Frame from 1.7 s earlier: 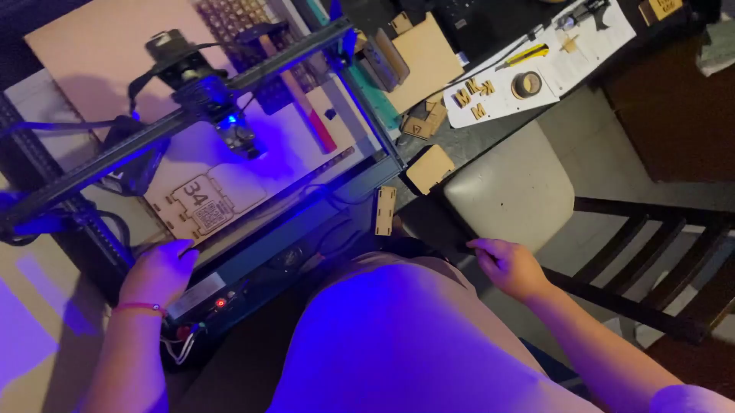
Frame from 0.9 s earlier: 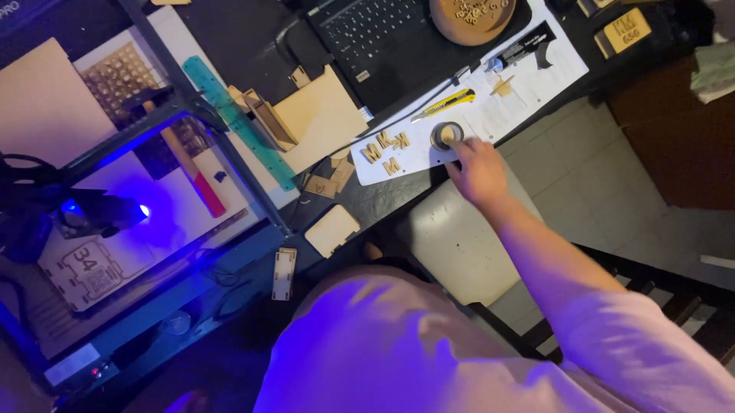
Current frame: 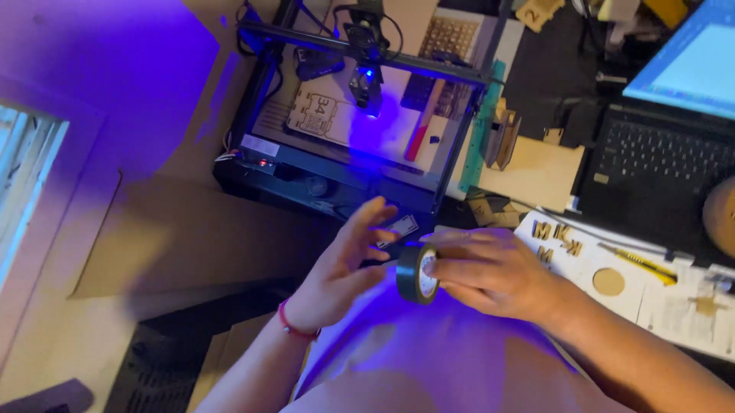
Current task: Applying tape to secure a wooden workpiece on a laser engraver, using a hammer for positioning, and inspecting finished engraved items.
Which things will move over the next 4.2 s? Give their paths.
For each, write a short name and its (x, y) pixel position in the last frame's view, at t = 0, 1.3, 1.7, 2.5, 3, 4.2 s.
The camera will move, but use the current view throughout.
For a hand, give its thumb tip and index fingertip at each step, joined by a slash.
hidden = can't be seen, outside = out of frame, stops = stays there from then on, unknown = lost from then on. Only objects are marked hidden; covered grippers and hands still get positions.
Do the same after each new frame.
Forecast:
black tape roll: (418, 273) (356, 293) (362, 302) (388, 325) (387, 329) (382, 325)
left hand: (386, 269)/(386, 205) (359, 302)/(347, 298) (366, 314)/(356, 291) (387, 336)/(381, 319) (392, 343)/(380, 331) (365, 315)/(354, 335)
right hand: (438, 272)/(424, 267) (399, 305)/(411, 292) (399, 319)/(411, 299) (425, 344)/(431, 324) (424, 350)/(438, 330) (440, 334)/(450, 319)

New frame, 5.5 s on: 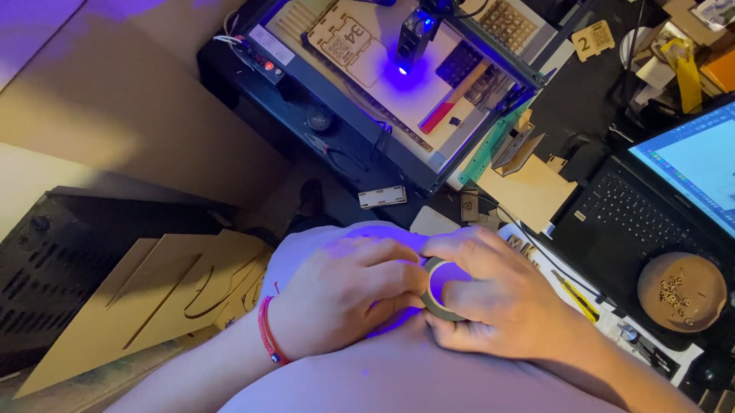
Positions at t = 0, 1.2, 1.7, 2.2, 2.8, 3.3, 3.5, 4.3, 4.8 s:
black tape roll: (446, 288) (440, 295) (438, 294) (434, 285) (428, 237) (443, 219) (433, 226) hidden hidden
left hand: (420, 295)/(424, 288) (417, 302)/(412, 299) (411, 301)/(404, 304) (399, 289)/(387, 291) (360, 236)/(361, 247) (348, 221)/(320, 240) (348, 220)/(303, 235) (377, 307)/(350, 291) (334, 374)/(315, 364)
right hand: (423, 307)/(454, 306) (418, 306)/(447, 311) (416, 305)/(443, 309) (412, 311)/(432, 298) (433, 239)/(446, 268) (417, 230)/(454, 245) (405, 233)/(407, 218) (365, 290)/(377, 299) (391, 329)/(394, 357)

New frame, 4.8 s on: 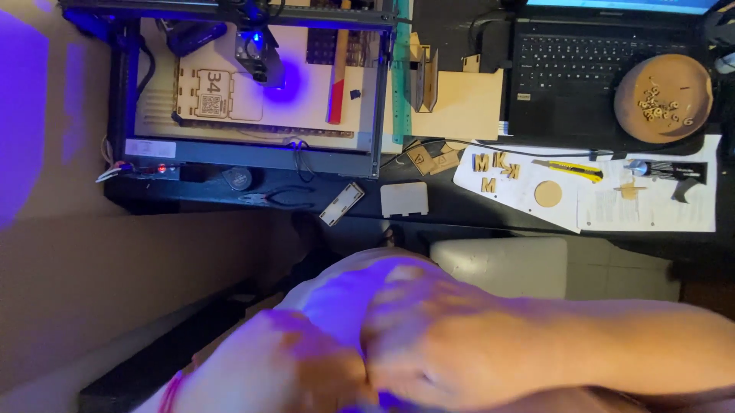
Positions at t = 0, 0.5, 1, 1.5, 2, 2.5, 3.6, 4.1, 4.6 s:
black tape roll: hidden hidden (444, 196) (459, 201) stops
strip of black tape: hidden hidden (228, 306) (198, 226) (134, 154) (173, 118) (194, 127) (188, 124) (201, 125)
left hand: outside (211, 383)/(229, 369) (215, 292)/(202, 248) (186, 251)/(134, 196) (106, 177)/(82, 124) (164, 111)/(166, 107) (187, 112)/(187, 114) (179, 102)/(173, 106) (193, 109)/(194, 114)
right hand: (361, 382)/(390, 391) (513, 199)/(511, 200) (442, 203)/(437, 187) (207, 245)/(199, 218) (161, 177)/(161, 176) (185, 127)/(190, 135) (199, 124)/(206, 136) (194, 126)/(207, 137) (201, 124)/(212, 133)

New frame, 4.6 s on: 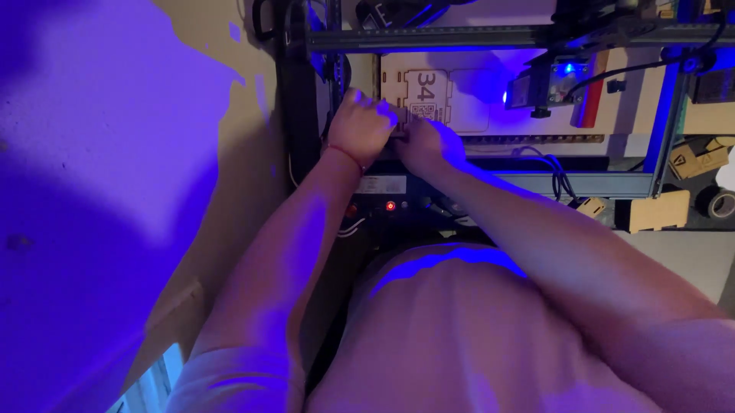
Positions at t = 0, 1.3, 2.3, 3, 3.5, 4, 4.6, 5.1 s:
left hand: (391, 119)/(388, 125) (383, 105)/(383, 115) (380, 121)/(385, 129) (381, 138)/(379, 138) (380, 136)/(378, 135) (390, 149)/(381, 135) (372, 129)/(366, 132) (378, 122)/(373, 122)
right hand: (395, 135)/(403, 144) (393, 160)/(387, 148) (399, 160)/(392, 148) (521, 212)/(515, 200) (517, 238)/(504, 214) (524, 255)/(520, 226) (431, 170)/(424, 155) (415, 163)/(412, 152)

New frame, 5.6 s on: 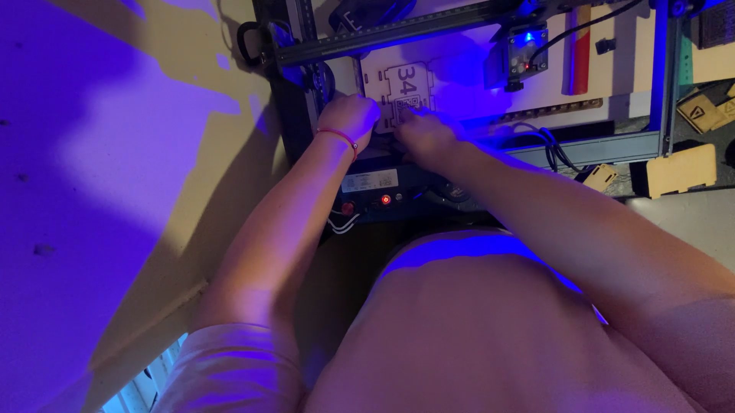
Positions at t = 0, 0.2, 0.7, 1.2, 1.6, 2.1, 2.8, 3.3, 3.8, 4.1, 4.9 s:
left hand: (365, 117)/(366, 120) (362, 118)/(365, 121) (363, 120)/(366, 125) (348, 122)/(368, 120) (342, 163)/(369, 155) (342, 166)/(362, 170) (380, 153)/(372, 147) (380, 153)/(370, 147) (385, 152)/(368, 153) (384, 153)/(369, 153) (353, 156)/(371, 146)
right hand: (405, 159)/(403, 139) (407, 161)/(402, 136) (392, 158)/(397, 139) (553, 212)/(556, 205) (608, 263)/(605, 259) (639, 286)/(640, 291) (634, 285)/(633, 285) (629, 284)/(629, 283) (628, 279)/(627, 277) (631, 282)/(627, 282) (622, 282)/(621, 284)

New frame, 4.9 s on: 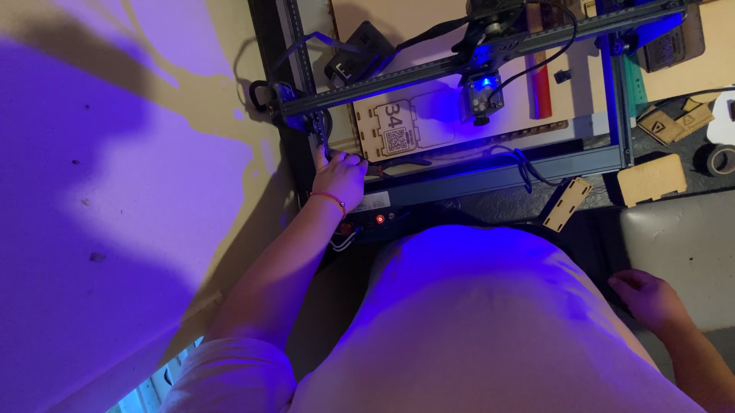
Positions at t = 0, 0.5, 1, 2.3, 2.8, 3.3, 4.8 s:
left hand: (349, 177)/(365, 168) (368, 169)/(362, 165) (351, 161)/(354, 166) (362, 153)/(360, 160) (359, 151)/(359, 157) (361, 149)/(359, 155) (358, 155)/(359, 159)
right hand: (611, 282)/(612, 284) (608, 276)/(608, 276) (619, 278)/(619, 279) (374, 150)/(363, 103) stops

